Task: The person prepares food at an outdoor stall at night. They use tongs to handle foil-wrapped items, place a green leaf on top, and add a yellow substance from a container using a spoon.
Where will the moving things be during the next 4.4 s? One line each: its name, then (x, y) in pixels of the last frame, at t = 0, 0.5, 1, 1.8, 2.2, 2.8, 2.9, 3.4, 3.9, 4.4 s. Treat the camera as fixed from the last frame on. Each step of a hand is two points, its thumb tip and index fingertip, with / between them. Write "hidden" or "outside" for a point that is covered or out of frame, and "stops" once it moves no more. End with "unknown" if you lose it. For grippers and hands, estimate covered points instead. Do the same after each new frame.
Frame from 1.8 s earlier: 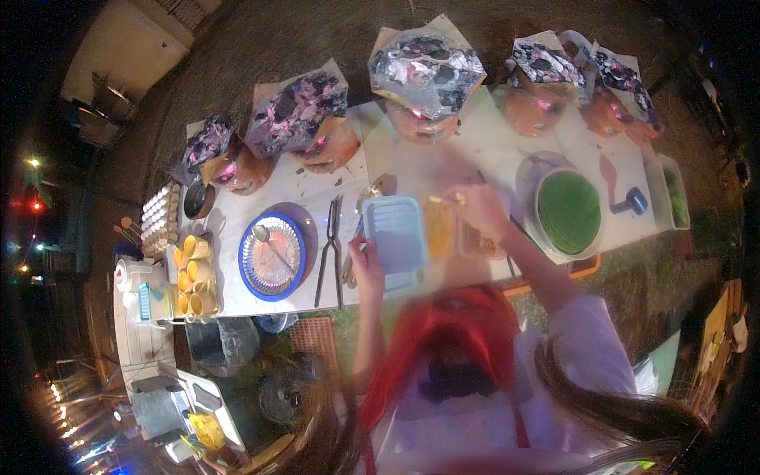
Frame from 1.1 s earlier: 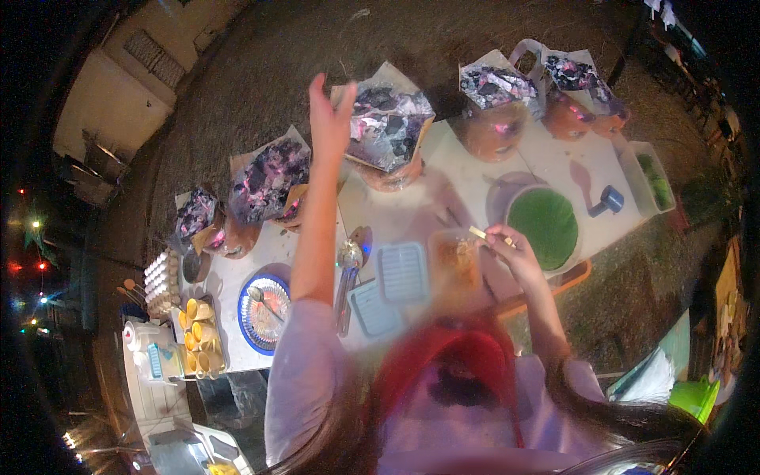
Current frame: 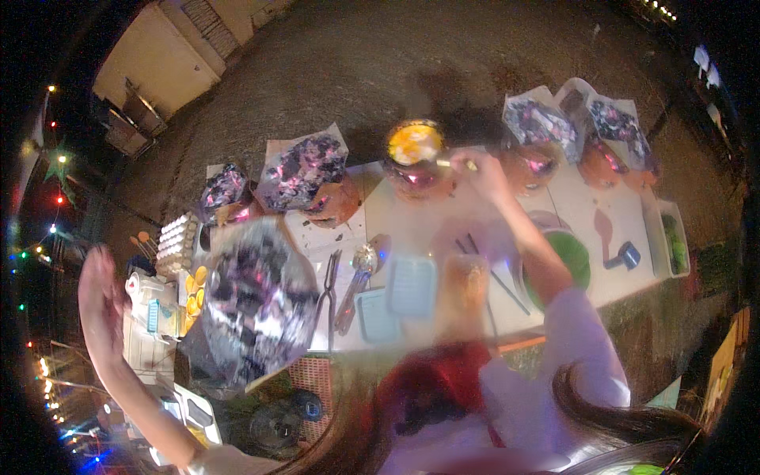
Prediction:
metal tray of glowing charcoal with wire handle: (255, 303) (231, 377) (236, 373) (239, 376) (238, 378) (238, 371) stops
pale cheese strips: (449, 164) (437, 137) (426, 117) (407, 142) (413, 136) (421, 127) stops
left hand: (98, 266)/(101, 249) (124, 383)/(130, 378) (129, 393)/(130, 384) (130, 389)/(136, 383) (133, 392)/(139, 387) (129, 386)/(134, 380) (128, 385)/(134, 378) (126, 386)/(129, 379) (128, 391)/(132, 384) (126, 385)/(131, 378)
right hand: (454, 167)/(453, 162) (418, 127)/(419, 126) (418, 109)/(413, 112) (404, 145)/(408, 136) (409, 134)/(411, 125) (416, 120)/(417, 118) (417, 121)/(418, 119) (420, 120)/(416, 119) (424, 125)/(416, 126) (422, 130)/(419, 126)

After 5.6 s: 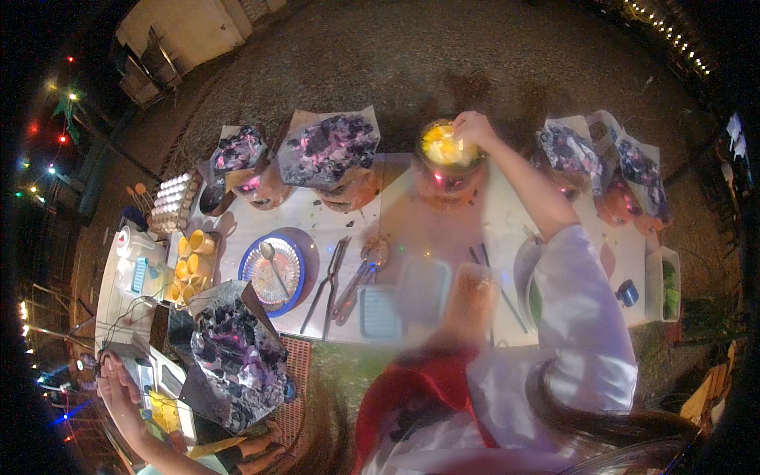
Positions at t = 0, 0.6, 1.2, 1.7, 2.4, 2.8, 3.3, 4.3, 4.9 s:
pinkish topping strips: hidden hidden hidden hidden hidden hidden (468, 293) (464, 301) (467, 308)
left hand: (108, 360)/(114, 354) (107, 361)/(115, 356) (106, 364)/(114, 363) (109, 368)/(115, 361) (106, 368)/(111, 356) (95, 356)/(100, 348) (92, 342)/(99, 326) (91, 352)/(98, 341) (93, 357)/(99, 349)
right hand: (456, 139)/(455, 127) (461, 136)/(461, 128) (459, 136)/(459, 132) (469, 150)/(460, 148) (493, 223)/(487, 222) (471, 296)/(468, 288) (467, 293)/(466, 294) (458, 316)/(464, 308) (469, 311)/(458, 307)

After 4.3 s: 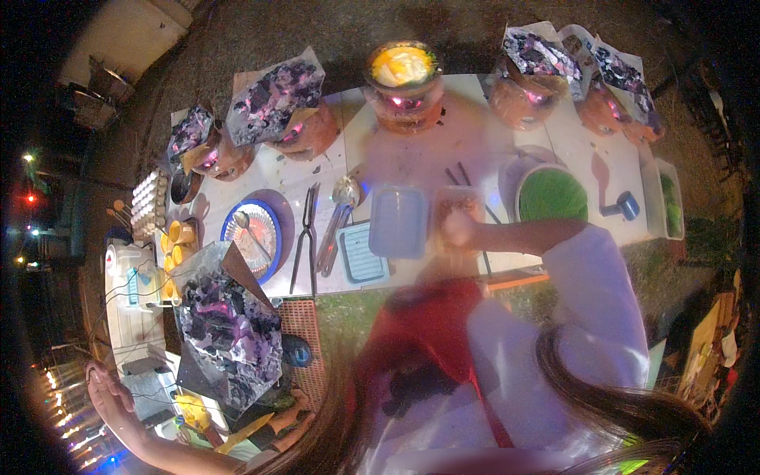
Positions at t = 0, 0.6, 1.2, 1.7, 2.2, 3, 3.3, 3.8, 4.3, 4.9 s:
pinkish topping strips: (451, 228) (455, 235) (418, 79) (391, 57) (395, 56) (395, 56) (397, 54) (406, 46) (416, 55) (390, 60)
left hand: (95, 375)/(98, 362) (98, 380)/(103, 370) (104, 374)/(112, 368) (108, 377)/(117, 376) (110, 380)/(120, 379) stops
right hand: (448, 245)/(453, 235) (457, 238)/(445, 234) (427, 78)/(419, 79) (386, 61)/(386, 48) (393, 57)/(392, 47) (389, 52)/(390, 52) (391, 51)/(395, 49) (405, 46)/(409, 44) (418, 58)/(415, 51) (394, 60)/(388, 54)

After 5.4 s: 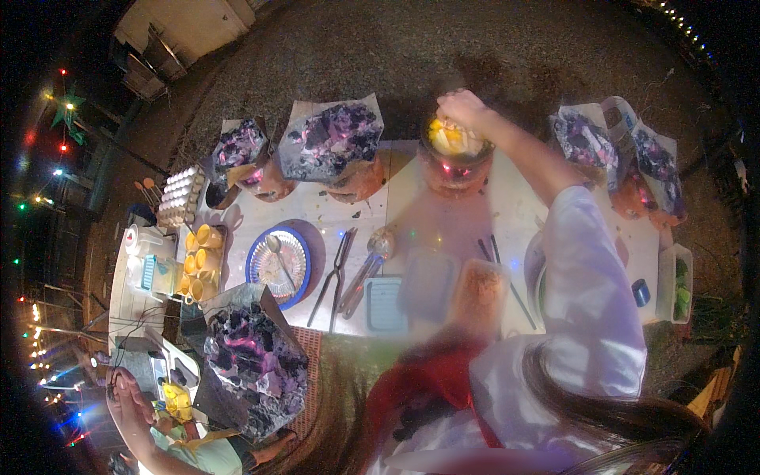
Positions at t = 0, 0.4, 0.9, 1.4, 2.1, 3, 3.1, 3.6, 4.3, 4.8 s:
pinkish topping strips: (444, 119) (458, 128) (458, 128) (458, 128) (458, 128) hidden hidden hidden hidden hidden
left hand: (119, 380)/(126, 377) (117, 380)/(124, 372) (108, 363)/(113, 353) (108, 355)/(119, 357) (102, 350)/(112, 349) (119, 365)/(128, 364) (119, 365)/(128, 366) (120, 372)/(129, 373) (117, 368)/(128, 371) (117, 373)/(124, 369)
right hand: (447, 117)/(448, 115) (450, 112)/(449, 109) (491, 292)/(480, 276) (474, 305)/(479, 303) (478, 308)/(476, 298) (479, 124)/(476, 114) (478, 122)/(474, 111) (482, 127)/(476, 116) (462, 123)/(459, 113) (461, 118)/(453, 109)

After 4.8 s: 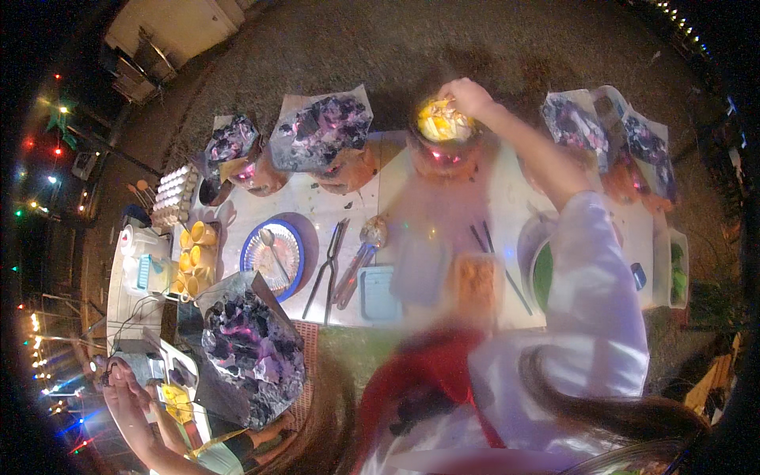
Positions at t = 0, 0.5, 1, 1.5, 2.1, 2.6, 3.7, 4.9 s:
metal tray of glowing charcoal with wire handle: (249, 349) (248, 353) (242, 343) (245, 334) (248, 334) (253, 330) (496, 133) (454, 131)
left hand: (115, 371)/(121, 367) (118, 376)/(123, 369) (100, 360)/(104, 350) (94, 353)/(97, 340) (106, 344)/(113, 336) (79, 341)/(80, 326) outside/(473, 3) (133, 345)/(125, 327)
right hand: (450, 107)/(442, 98) (444, 108)/(441, 103) (477, 291)/(472, 279) (468, 303)/(469, 289) (477, 156)/(483, 150) (485, 122)/(496, 122) (549, 344)/(552, 347) (549, 281)/(543, 280)

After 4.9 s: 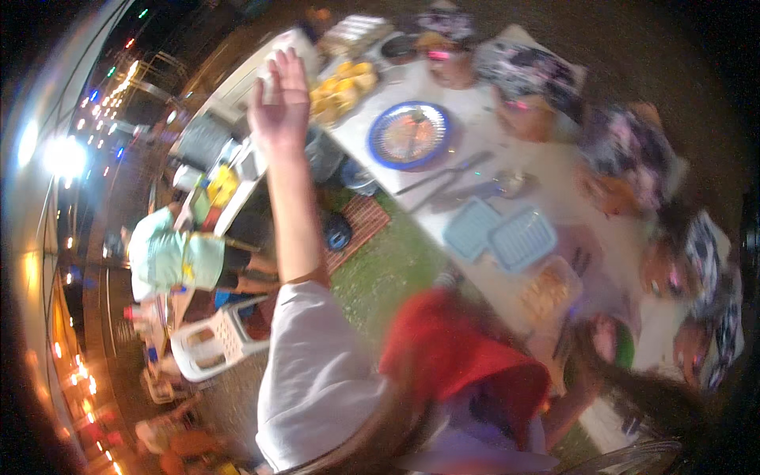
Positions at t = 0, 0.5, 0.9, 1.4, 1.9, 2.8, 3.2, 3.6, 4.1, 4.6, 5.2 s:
white tissue: hidden hidden hidden outside outside outside (323, 456) (331, 393) (341, 309) (319, 222) (347, 148)
left hand: (262, 79)/(270, 60) (300, 116)/(300, 106) (478, 243)/(484, 246) outside outside outside (321, 464)/(312, 461) (329, 397)/(327, 393) (338, 316)/(341, 310) (313, 213)/(316, 207) (334, 133)/(338, 139)
right hand: (604, 325)/(600, 321) (512, 316)/(508, 305) (437, 454)/(442, 447) outside outside outside (316, 464)/(320, 457) (327, 393)/(338, 390) (352, 307)/(353, 303) (319, 211)/(325, 216) (343, 146)/(354, 144)

